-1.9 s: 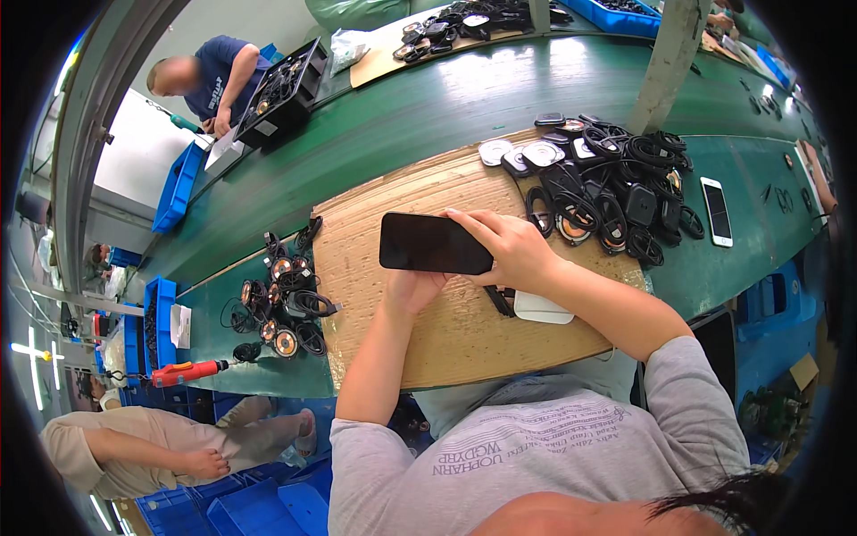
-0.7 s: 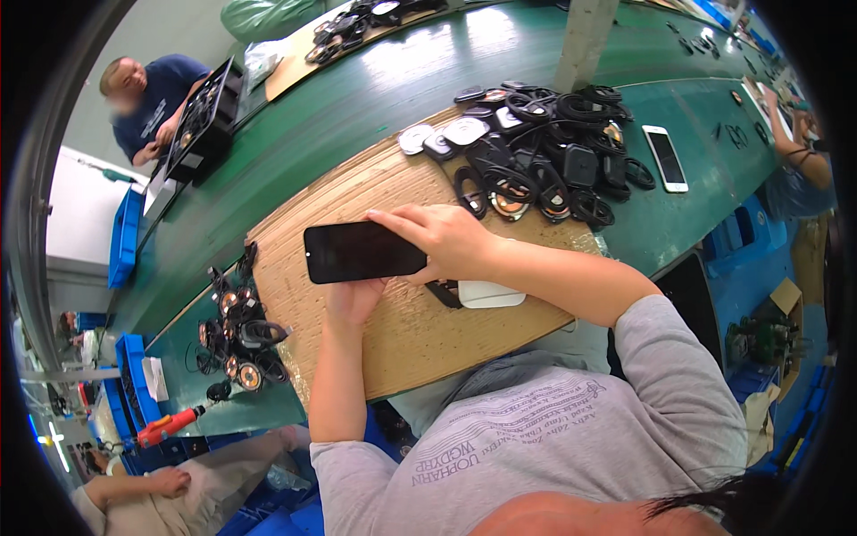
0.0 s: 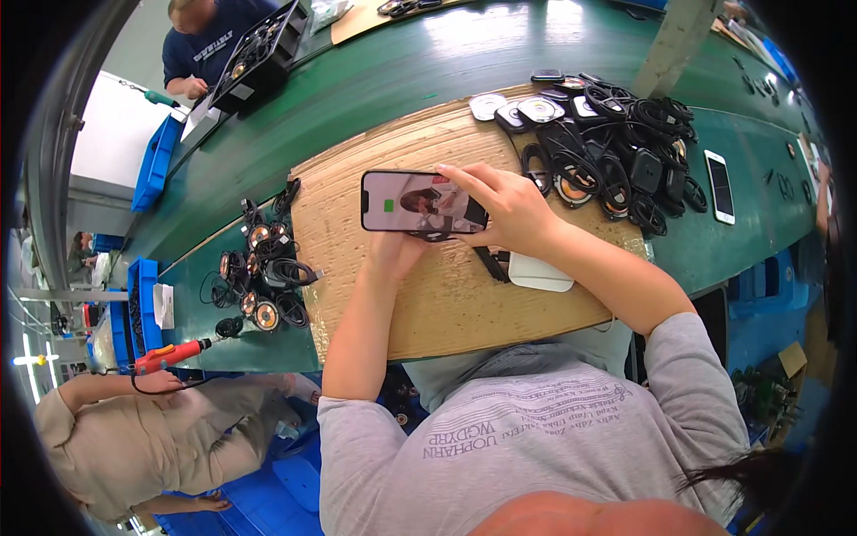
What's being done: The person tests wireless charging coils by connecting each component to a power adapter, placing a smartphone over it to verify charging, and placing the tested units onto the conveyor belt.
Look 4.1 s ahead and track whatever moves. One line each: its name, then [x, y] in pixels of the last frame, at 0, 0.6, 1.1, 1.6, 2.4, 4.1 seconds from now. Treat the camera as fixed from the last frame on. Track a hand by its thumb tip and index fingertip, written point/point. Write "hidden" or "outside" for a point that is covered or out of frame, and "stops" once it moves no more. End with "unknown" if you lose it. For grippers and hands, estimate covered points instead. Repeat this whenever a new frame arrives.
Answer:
black smartphone: [423, 202] [454, 169] stops
white power adapter: [541, 271] [541, 271] [538, 265] [556, 262] [566, 277] [566, 277]
black charging coil with cable: [428, 234] [404, 212] [394, 207] [224, 202] hidden hidden
left hand: [399, 192]/[421, 178] [474, 265]/[496, 245] [467, 238]/[481, 230] [224, 203]/[222, 205] [293, 257]/[285, 218] unknown
right hand: [464, 228]/[443, 161] [473, 186]/[463, 130] [533, 285]/[527, 231] [546, 281]/[543, 239] [576, 268]/[567, 233] unknown

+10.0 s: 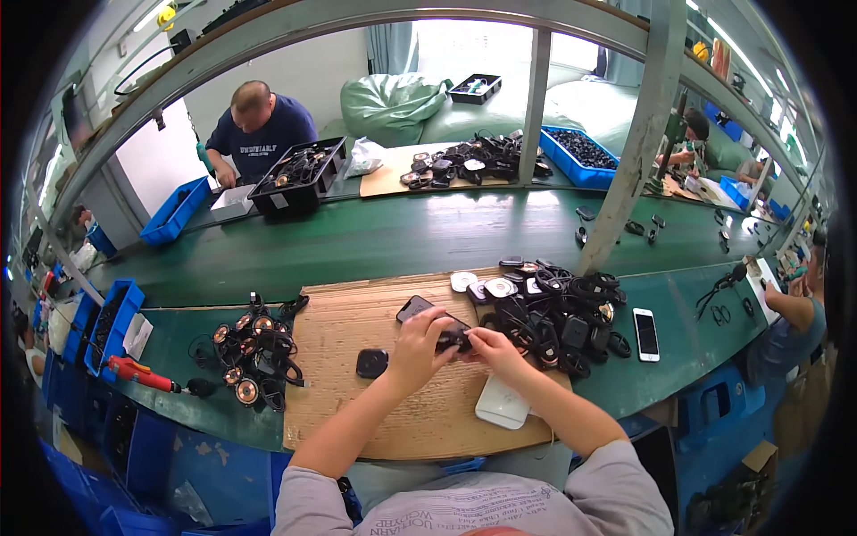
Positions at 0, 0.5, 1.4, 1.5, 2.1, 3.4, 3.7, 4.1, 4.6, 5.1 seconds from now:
black smartphone: [431, 319] [431, 319] [431, 319] [431, 319] [431, 319] [428, 320] [447, 293] [438, 313] [433, 321] [424, 331]
black charging coil with cable: [372, 362] [376, 365] [371, 377] [372, 377] [386, 384] [386, 390] [404, 334] [398, 322] [415, 338] [424, 361]
left hand: [447, 342]/[447, 327] [442, 346]/[438, 340] [445, 373]/[454, 359] [449, 374]/[458, 363] [463, 389]/[470, 381] [395, 404]/[380, 366] [405, 331]/[388, 309] [407, 311]/[394, 300] [393, 321]/[407, 310] [398, 325]/[412, 314]
right hand: [469, 336]/[460, 337] [465, 349]/[467, 342] [487, 383]/[486, 353] [496, 408]/[494, 373] [503, 426]/[504, 384] [441, 342]/[439, 311] [451, 330]/[458, 295] [446, 341]/[453, 306] [444, 349]/[447, 313] [444, 358]/[436, 319]

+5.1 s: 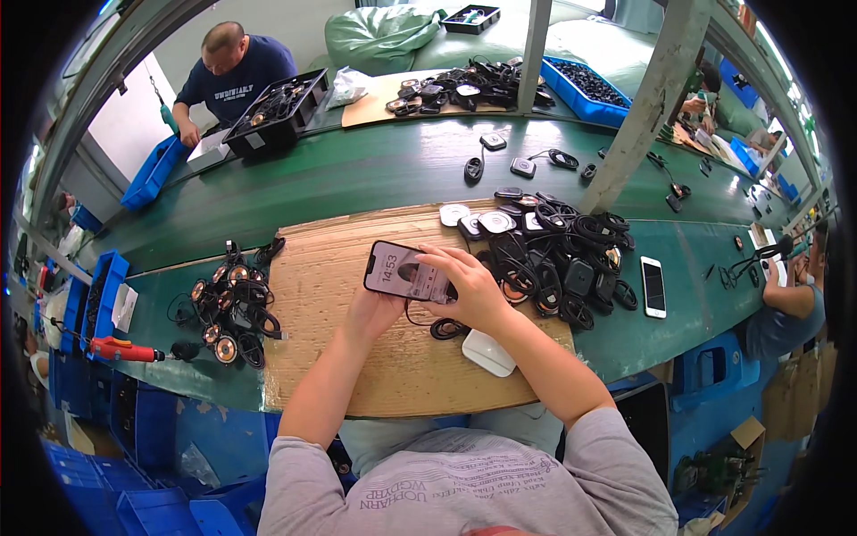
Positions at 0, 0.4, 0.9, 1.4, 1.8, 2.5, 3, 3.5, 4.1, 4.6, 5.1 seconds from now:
left hand: [381, 265]/[395, 252] [387, 266]/[408, 254] [386, 268]/[408, 254] [385, 267]/[406, 255] [367, 250]/[406, 242] [374, 254]/[404, 242] [371, 253]/[404, 235] [372, 254]/[404, 241] [407, 282]/[417, 257] [396, 276]/[410, 249] [384, 260]/[406, 243]
right hand: [432, 302]/[421, 258] [428, 305]/[417, 258] [430, 306]/[417, 259] [431, 306]/[417, 258] [433, 299]/[424, 251] [438, 301]/[429, 245] [433, 304]/[425, 246] [433, 299]/[429, 243] stops

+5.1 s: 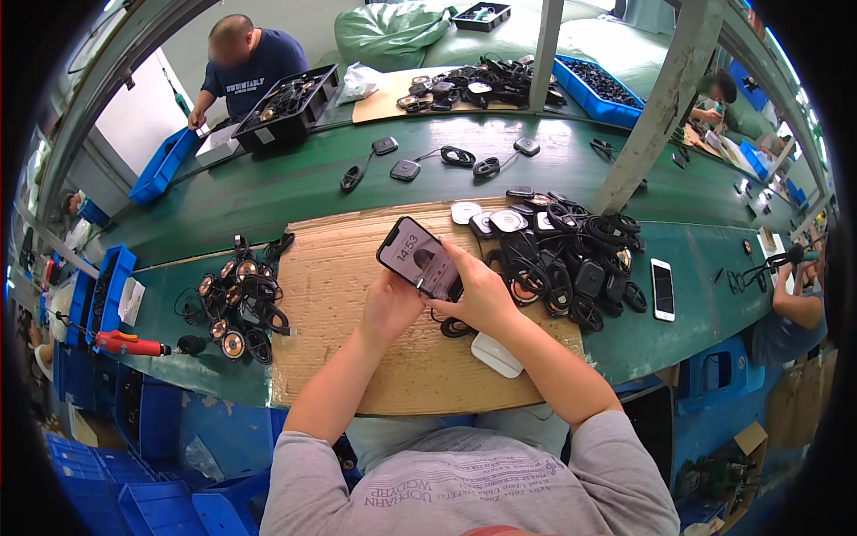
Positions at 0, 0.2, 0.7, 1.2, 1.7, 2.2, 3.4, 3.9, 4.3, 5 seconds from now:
bunch of black wireless chargers: [406, 170] [406, 170] [406, 170] [400, 151] [310, 151] [286, 174] hidden hidden hidden hidden
black chargers with copper coil: [603, 150] [603, 150] [603, 150] [603, 150] [603, 150] [603, 150] [603, 150] [555, 182] [525, 141] [700, 394]
left hand: [393, 258]/[417, 241] [395, 253]/[422, 240] [413, 266]/[415, 253] [428, 260]/[434, 250] [433, 265]/[437, 254] [435, 267]/[440, 256] [409, 261]/[415, 246] [424, 267]/[433, 254] [424, 268]/[430, 255] [419, 264]/[424, 250]
right hand: [435, 301]/[444, 240] [434, 302]/[448, 240] [449, 249]/[448, 209] [466, 168]/[460, 155] [357, 170]/[351, 150] [334, 176]/[323, 166] [603, 336]/[593, 310] [572, 153]/[583, 167] [511, 159]/[518, 147] [689, 417]/[690, 382]

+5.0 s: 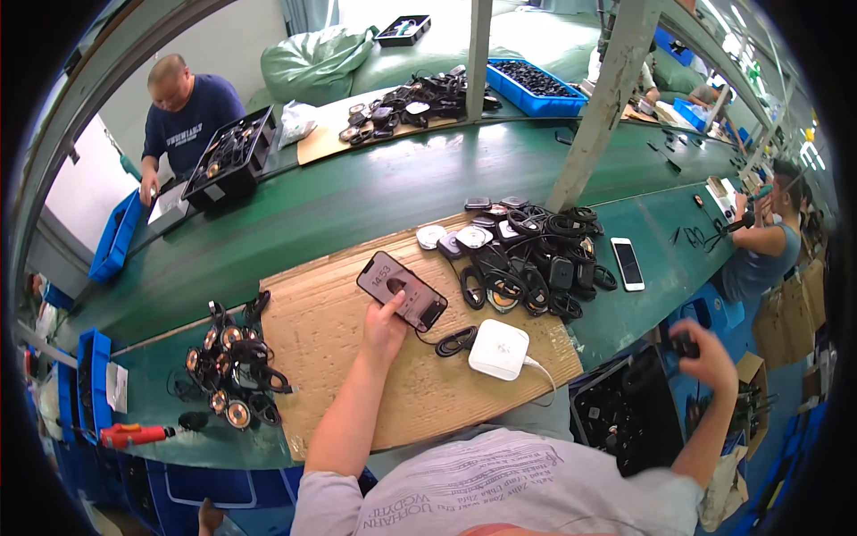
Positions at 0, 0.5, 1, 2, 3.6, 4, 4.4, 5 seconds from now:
black smartphone: [402, 291] [397, 290] [394, 308] [415, 285] stops
white power adapter: [498, 350] [498, 350] [498, 350] [495, 363] [482, 372] stops
black charging coil with cable: [428, 340] [422, 339] [392, 341] [357, 344] [288, 359] stops
black charging coil with cable: hidden hidden hidden hidden [394, 341] [338, 353] [343, 354] [351, 356]
left hand: [398, 296]/[399, 280] [399, 295]/[397, 279] [382, 311]/[376, 307] [409, 356]/[400, 353] [380, 326]/[379, 323] [419, 373]/[427, 364] [424, 343]/[423, 335] [440, 347]/[433, 334]
right hand: [680, 368]/[673, 339] [570, 355]/[555, 331] [413, 316]/[409, 300] [498, 383]/[486, 353] [398, 331]/[394, 328] [465, 340]/[458, 333] [454, 344]/[452, 339] [444, 340]/[450, 334]

